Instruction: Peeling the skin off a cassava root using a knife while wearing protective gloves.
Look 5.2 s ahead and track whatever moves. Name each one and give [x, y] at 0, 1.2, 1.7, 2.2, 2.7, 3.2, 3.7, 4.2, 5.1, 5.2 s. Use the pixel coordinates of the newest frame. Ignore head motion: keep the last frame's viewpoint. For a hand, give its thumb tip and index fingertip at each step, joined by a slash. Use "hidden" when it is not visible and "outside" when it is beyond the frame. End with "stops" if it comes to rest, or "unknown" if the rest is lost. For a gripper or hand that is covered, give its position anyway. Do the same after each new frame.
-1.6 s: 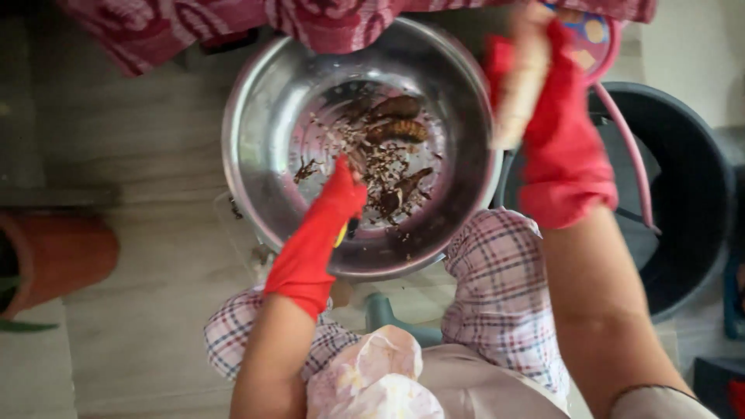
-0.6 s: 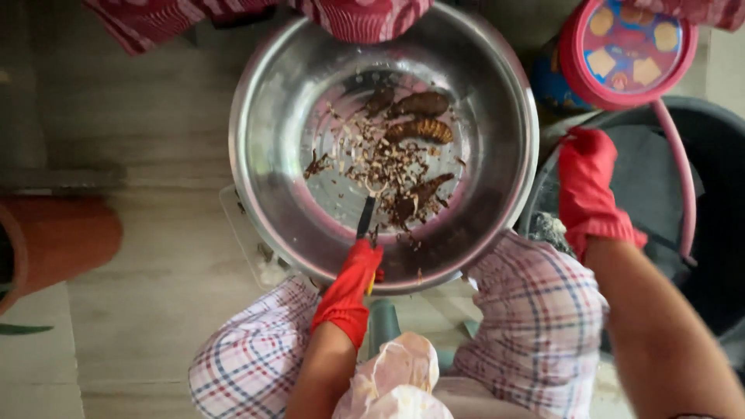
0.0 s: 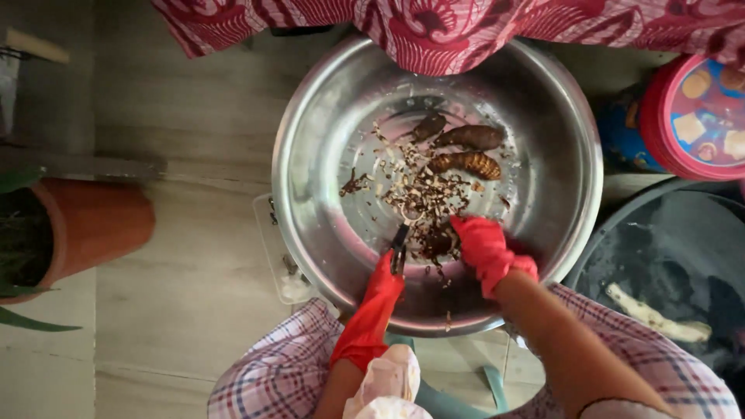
large brown cassava root: [440, 239] [467, 265] [488, 279] [480, 273] [491, 283] [480, 264] [479, 261] [484, 250] [564, 200] [565, 216]
yellow-handled knife: [398, 263] [425, 299] [466, 326] [460, 329] [466, 282] [486, 313] [476, 268] [469, 222] [426, 284] [425, 281]
left hand: [403, 274]/[394, 252] [481, 317]/[441, 203] [516, 355]/[479, 244] [513, 347]/[476, 249] [495, 308]/[465, 221] [502, 329]/[485, 247] [480, 299]/[451, 203] [470, 259]/[447, 197] [427, 224]/[452, 219] [442, 231]/[439, 204]
right hand: [465, 245]/[455, 222] [449, 291]/[463, 223] [455, 293]/[473, 231] [447, 296]/[460, 228] [463, 266]/[492, 213] [447, 282]/[470, 212] [446, 260]/[491, 205] [450, 219]/[505, 174] [532, 192]/[546, 152] [558, 186]/[537, 163]

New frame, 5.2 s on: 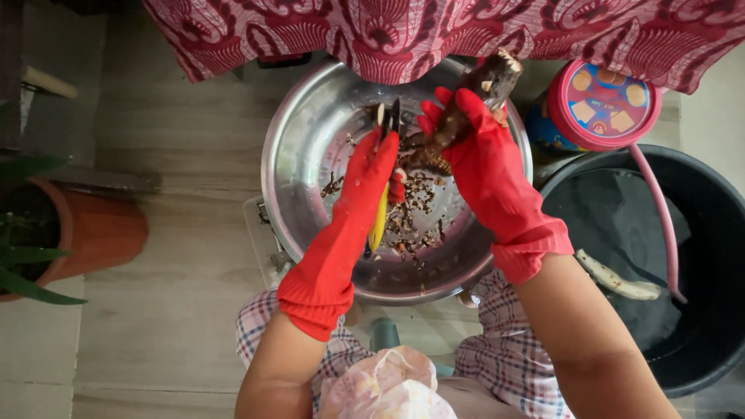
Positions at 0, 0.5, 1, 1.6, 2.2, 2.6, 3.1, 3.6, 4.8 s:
large brown cassava root: [468, 107] [431, 137] [421, 148] [418, 155] [454, 164] [457, 155] [455, 161] [459, 170] [457, 189]
yellow-handled knife: [387, 178] [401, 131] [415, 127] [425, 141] [403, 250] [414, 223] stops
white peeler with black handle: [375, 237] [375, 237] [375, 237] [375, 237] [375, 237] [378, 222] [382, 219] [430, 192] [458, 229]
left hand: [395, 137]/[394, 134] [433, 162]/[382, 95] [432, 158]/[387, 100] [422, 156]/[396, 134] [411, 232]/[401, 224] [382, 251]/[384, 243] [386, 238]/[380, 225] [425, 222]/[412, 203] [443, 248]/[439, 216]
right hand: [466, 98]/[454, 92] [457, 102]/[429, 111] [437, 116]/[417, 125] [443, 130]/[425, 138] [462, 138]/[455, 152] [462, 133]/[440, 156] [461, 137]/[439, 158] [471, 151]/[459, 164] [472, 177]/[450, 197]

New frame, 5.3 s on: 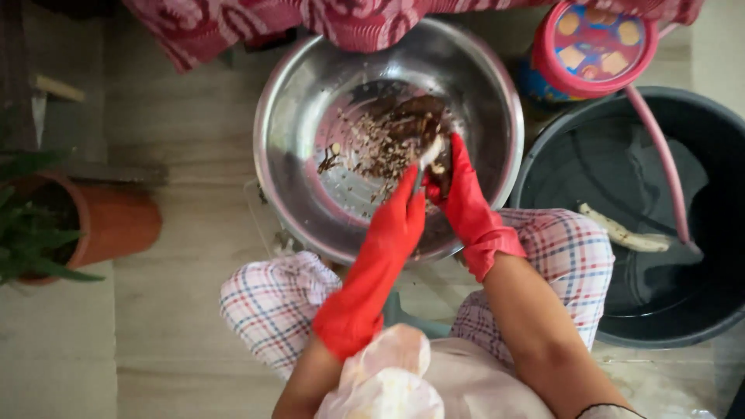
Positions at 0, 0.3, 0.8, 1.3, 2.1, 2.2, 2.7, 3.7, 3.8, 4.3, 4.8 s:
large brown cassava root: [440, 159] [437, 156] [446, 155] [441, 161] [434, 161] [427, 161] [424, 164] [427, 163] [428, 165] [419, 170] [438, 167]
white peeler with black handle: [423, 166] [406, 139] [432, 174] [418, 158] [418, 171] [408, 153] [408, 149] [405, 164] [410, 172] [385, 158] [425, 172]
left hand: [418, 194]/[414, 168] [397, 168]/[395, 150] [431, 206]/[428, 177] [415, 184]/[413, 156] [414, 196]/[411, 168] [409, 184]/[406, 158] [408, 175]/[402, 149] [400, 187]/[398, 163] [403, 194]/[401, 170] [387, 188]/[380, 163] [420, 208]/[417, 178]
right hand: [455, 145]/[435, 155] [455, 129]/[425, 150] [460, 124]/[431, 146] [453, 132]/[429, 152] [443, 136]/[419, 160] [438, 144]/[429, 147] [434, 149]/[433, 133] [434, 157]/[427, 153] [436, 152]/[420, 164] [430, 145]/[410, 162] [444, 135]/[421, 149]

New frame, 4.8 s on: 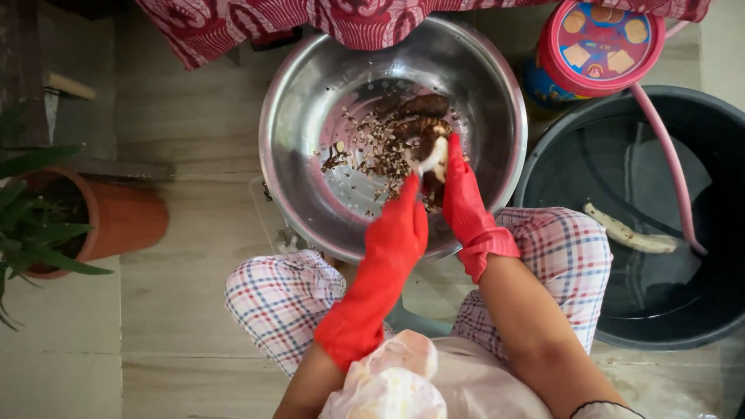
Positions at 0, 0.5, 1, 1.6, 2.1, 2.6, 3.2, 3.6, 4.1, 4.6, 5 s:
large brown cassava root: [436, 163] [447, 149] [439, 157] [434, 159] [438, 162] [426, 156] [434, 154] [439, 151] [444, 150] [441, 155] [437, 156]
white peeler with black handle: [424, 169] [429, 175] [420, 170] [416, 165] [427, 166] [409, 140] [410, 145] [424, 174] [418, 150] [424, 171] [422, 166]
left hand: [418, 205]/[416, 174] [420, 202]/[421, 176] [413, 196]/[413, 169] [408, 191]/[406, 164] [420, 191]/[420, 166] [403, 173]/[401, 148] [405, 176]/[401, 150] [415, 205]/[414, 177] [410, 182]/[409, 154] [411, 188]/[415, 165] [410, 190]/[410, 163]
right hand: [442, 131]/[420, 146] [445, 120]/[425, 144] [445, 128]/[423, 147] [436, 133]/[429, 135] [441, 133]/[443, 130] [438, 134]/[424, 149] [447, 135]/[427, 153] [450, 127]/[427, 147] [457, 124]/[435, 147] [456, 130]/[433, 150] [453, 132]/[430, 151]

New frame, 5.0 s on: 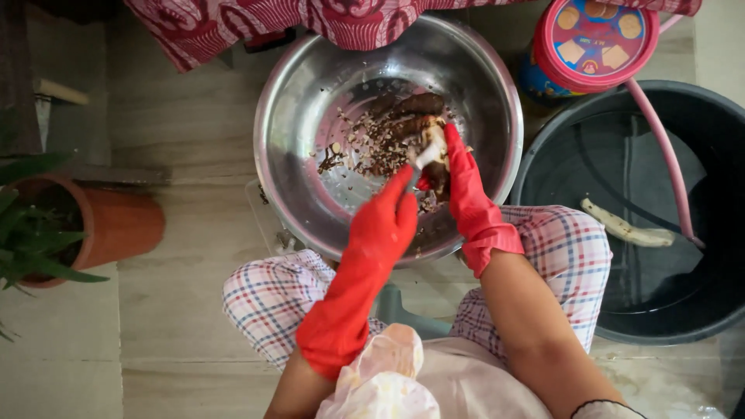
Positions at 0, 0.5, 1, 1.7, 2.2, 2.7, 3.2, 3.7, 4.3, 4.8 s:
white peeler with black handle: [420, 165] [416, 165] [417, 164] [431, 180] [428, 185] [431, 185] [425, 171] [420, 152] [416, 157] [427, 180]
left hand: [409, 191]/[408, 163] [405, 191]/[405, 167] [408, 190]/[405, 163] [425, 210]/[423, 181] [422, 213]/[421, 184] [420, 212]/[423, 184] [421, 197]/[419, 167] [416, 185]/[413, 156] [409, 193]/[406, 161] [412, 202]/[415, 174]
right hand: [452, 130]/[428, 151] [450, 126]/[424, 157] [457, 122]/[426, 141] [459, 119]/[436, 133] [457, 125]/[432, 136] [461, 126]/[434, 135] [450, 123]/[436, 138] [430, 123]/[418, 131] [434, 128]/[418, 126] [450, 120]/[431, 125]

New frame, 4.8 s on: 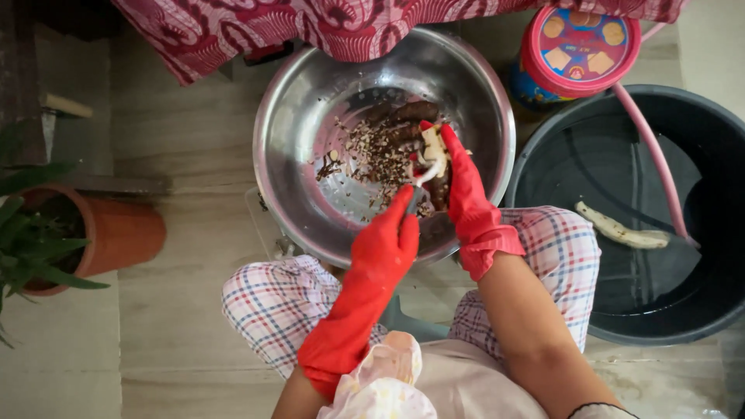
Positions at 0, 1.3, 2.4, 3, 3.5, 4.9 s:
white peeler with black handle: [420, 183] [415, 163] [414, 168] [426, 193] [406, 144] [430, 190]
left hand: [407, 204]/[409, 177] [411, 190]/[408, 162] [409, 200]/[410, 172] [418, 220]/[417, 191] [399, 177]/[395, 150] [423, 215]/[421, 188]
right hand: [442, 125]/[424, 130] [455, 141]/[433, 140] [451, 140]/[431, 150] [457, 134]/[436, 146] [435, 145]/[414, 149] [451, 130]/[437, 143]

